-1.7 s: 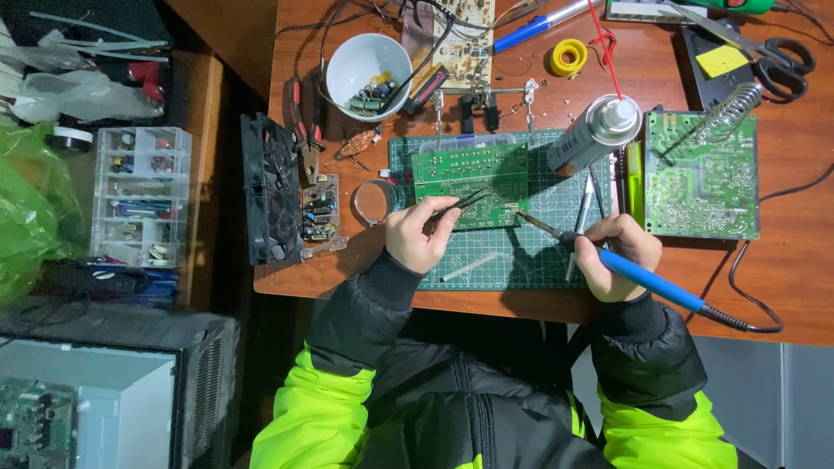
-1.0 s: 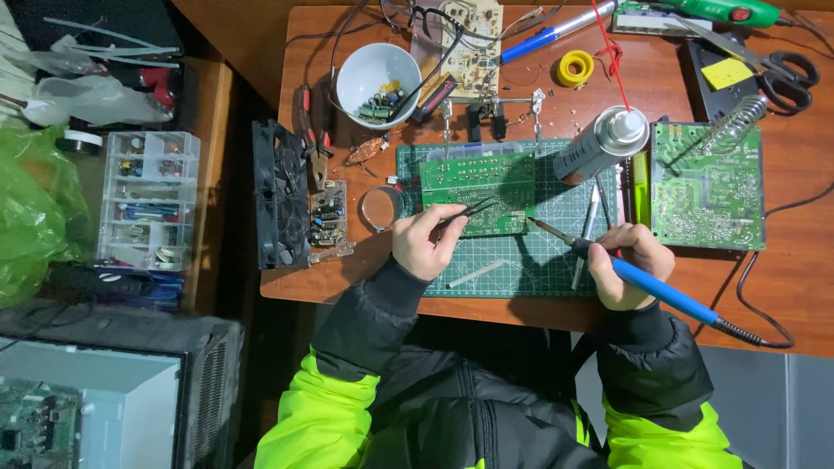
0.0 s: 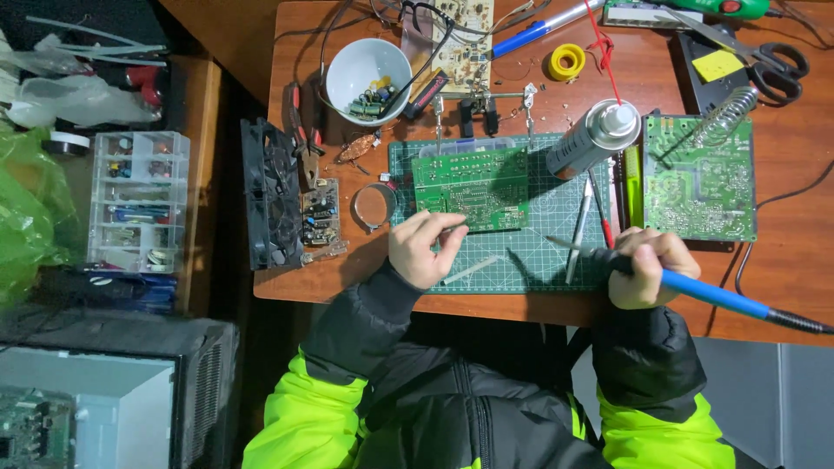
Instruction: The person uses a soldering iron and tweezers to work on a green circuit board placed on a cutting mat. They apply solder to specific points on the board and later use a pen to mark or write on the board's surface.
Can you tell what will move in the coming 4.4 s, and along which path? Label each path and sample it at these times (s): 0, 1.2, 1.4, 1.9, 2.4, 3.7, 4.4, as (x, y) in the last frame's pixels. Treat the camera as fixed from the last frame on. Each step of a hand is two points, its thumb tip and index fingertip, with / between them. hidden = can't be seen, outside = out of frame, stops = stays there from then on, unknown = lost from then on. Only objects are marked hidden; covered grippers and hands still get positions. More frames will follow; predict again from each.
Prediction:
blue soldering iron: (680, 283) (675, 282) (675, 283) (684, 288) (682, 270) (664, 261) (664, 178)
black tweezers: (451, 231) (526, 254) (504, 258) (462, 258) hidden (436, 293) (436, 293)
translucent white stick: (472, 268) (483, 257) (485, 256) (465, 272) hidden hidden hidden
left hand: (467, 234)/(465, 223) (496, 255)/(493, 253) (474, 257)/(475, 248) (448, 248)/(446, 241) (498, 290)/(511, 259) (477, 269)/(492, 254) (492, 269)/(506, 257)
right hand: (647, 244)/(640, 260) (644, 240)/(637, 257) (642, 240)/(633, 254) (664, 250)/(650, 256) (663, 229)/(643, 237) (658, 237)/(679, 231) (671, 174)/(684, 152)

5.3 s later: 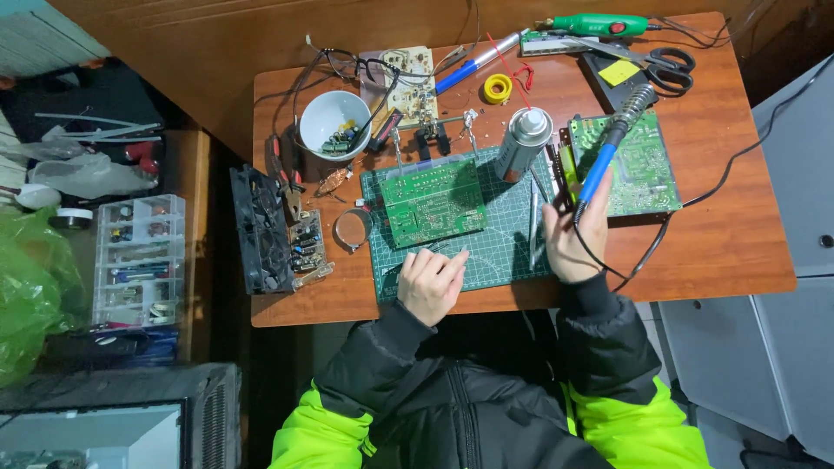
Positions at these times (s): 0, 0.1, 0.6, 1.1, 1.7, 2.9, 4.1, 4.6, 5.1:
silver pen-like craft knife: (533, 227) (533, 227) (527, 214) (522, 225) (484, 268) (496, 300) stops
left hand: (461, 266)/(469, 253) (461, 267)/(469, 252) (455, 269)/(462, 259) (453, 267)/(449, 264) (452, 264)/(446, 260) (454, 266)/(441, 271) stops
right hand: (544, 206)/(593, 178) (531, 221)/(551, 206) (524, 230)/(535, 205) (520, 233)/(528, 234) (494, 259)/(494, 252) (473, 286)/(477, 285) stops

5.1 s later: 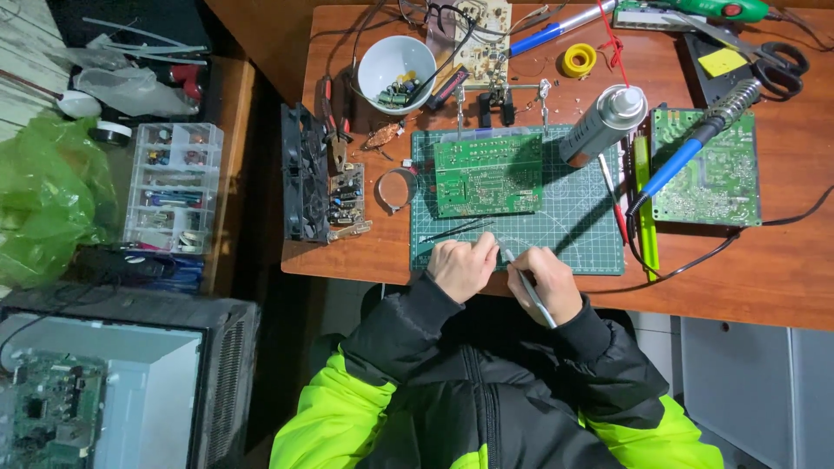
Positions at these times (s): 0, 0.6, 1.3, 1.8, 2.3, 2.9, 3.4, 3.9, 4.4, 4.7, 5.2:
silver pen-like craft knife: (530, 289) (522, 288) (533, 282) (554, 257) (557, 247) (559, 244) (544, 254) (532, 250) (531, 256) (535, 255) (555, 263)
translucent white stick: (499, 244) (495, 246) (495, 226) (490, 180) (503, 179) (489, 212) stops
left hand: (496, 249)/(483, 255) (494, 250)/(485, 252) (497, 247)/(484, 249) (488, 221)/(481, 225) (471, 206)/(469, 210) (470, 213)/(468, 218) (474, 199)/(460, 181) (482, 175)/(452, 133) (479, 184)/(458, 144) (478, 185)/(462, 144) (488, 211)/(483, 172)
right hand: (513, 266)/(517, 273) (507, 264)/(510, 273) (514, 262)/(518, 265) (530, 229)/(531, 233) (529, 219)/(531, 220) (536, 221)/(522, 221) (515, 236)/(516, 234) (507, 231)/(508, 229) (509, 234)/(511, 232) (513, 232)/(514, 231) (533, 237)/(536, 237)

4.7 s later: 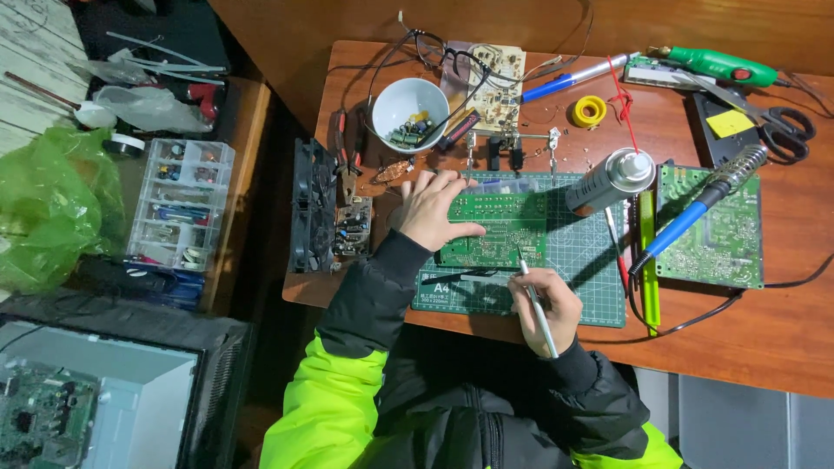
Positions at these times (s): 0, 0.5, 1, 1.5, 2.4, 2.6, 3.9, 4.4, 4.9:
silver pen-like craft knife: (537, 307) (557, 318) (558, 316) (559, 315) (554, 332) (553, 328) (545, 323) stops
translucent white stick: (483, 280) (483, 280) (483, 280) (483, 280) (517, 308) (522, 310) (521, 324) (519, 327) (512, 335)
left hand: (483, 230)/(470, 187) (492, 258)/(490, 220) (507, 265)/(513, 224) (508, 264)/(519, 228) (503, 299)/(498, 299) (503, 300)/(495, 302) (497, 302)/(502, 295) (501, 305)/(497, 301) (503, 309)/(494, 300)
right hand: (516, 282)/(518, 282) (535, 288)/(539, 289) (535, 290)/(539, 291) (531, 293)/(535, 291) (532, 303)/(532, 303) (528, 302)/(528, 304) (519, 304)/(526, 310) stops

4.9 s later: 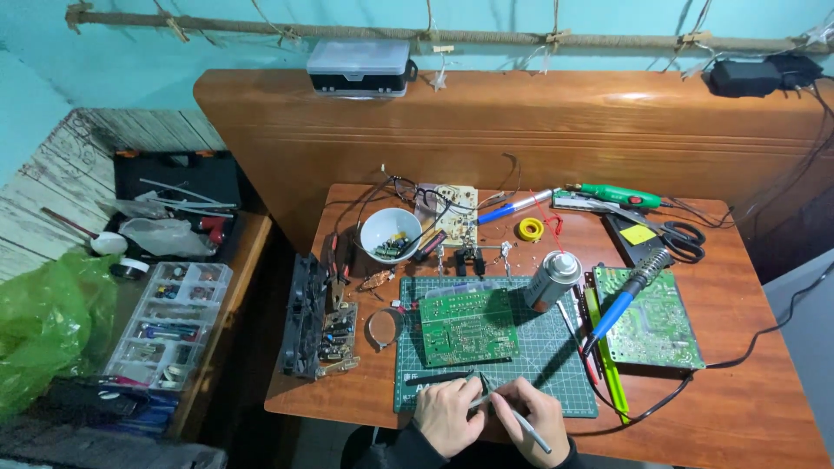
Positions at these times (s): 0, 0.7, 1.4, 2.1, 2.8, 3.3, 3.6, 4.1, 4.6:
silver pen-like craft knife: (523, 422) (521, 420) (519, 417) (522, 416) (521, 419) (526, 413) (533, 410) stops
translucent white stick: (480, 400) (478, 400) (478, 395) (485, 387) (483, 393) (476, 376) (476, 384) (472, 372) (478, 377)
left hand: (483, 406)/(473, 398) (484, 404)/(470, 400) (482, 397)/(474, 393) (482, 391)/(472, 389) (482, 390)/(474, 390) (471, 381)/(467, 384) (471, 383)/(466, 386) (459, 375)/(460, 379) (465, 383)/(477, 373)
right hand: (492, 396)/(497, 404) (492, 395)/(496, 401) (490, 392)/(497, 404) (494, 391)/(501, 400) (493, 392)/(498, 398) (501, 387)/(500, 394) (508, 385)/(502, 387) (514, 383)/(506, 391) (515, 380)/(504, 390)

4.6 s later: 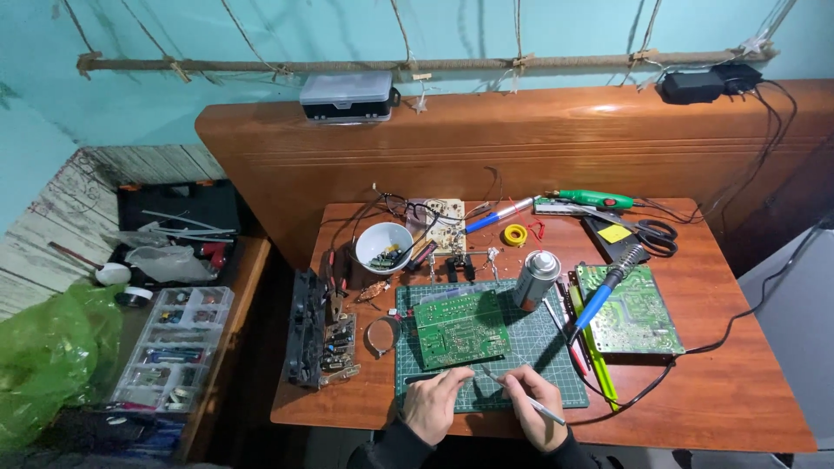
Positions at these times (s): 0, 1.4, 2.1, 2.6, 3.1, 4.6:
translucent white stick: (474, 374) (473, 384) (467, 382) (464, 386) stops
right hand: (509, 375)/(499, 385) (507, 377)/(512, 400) stops

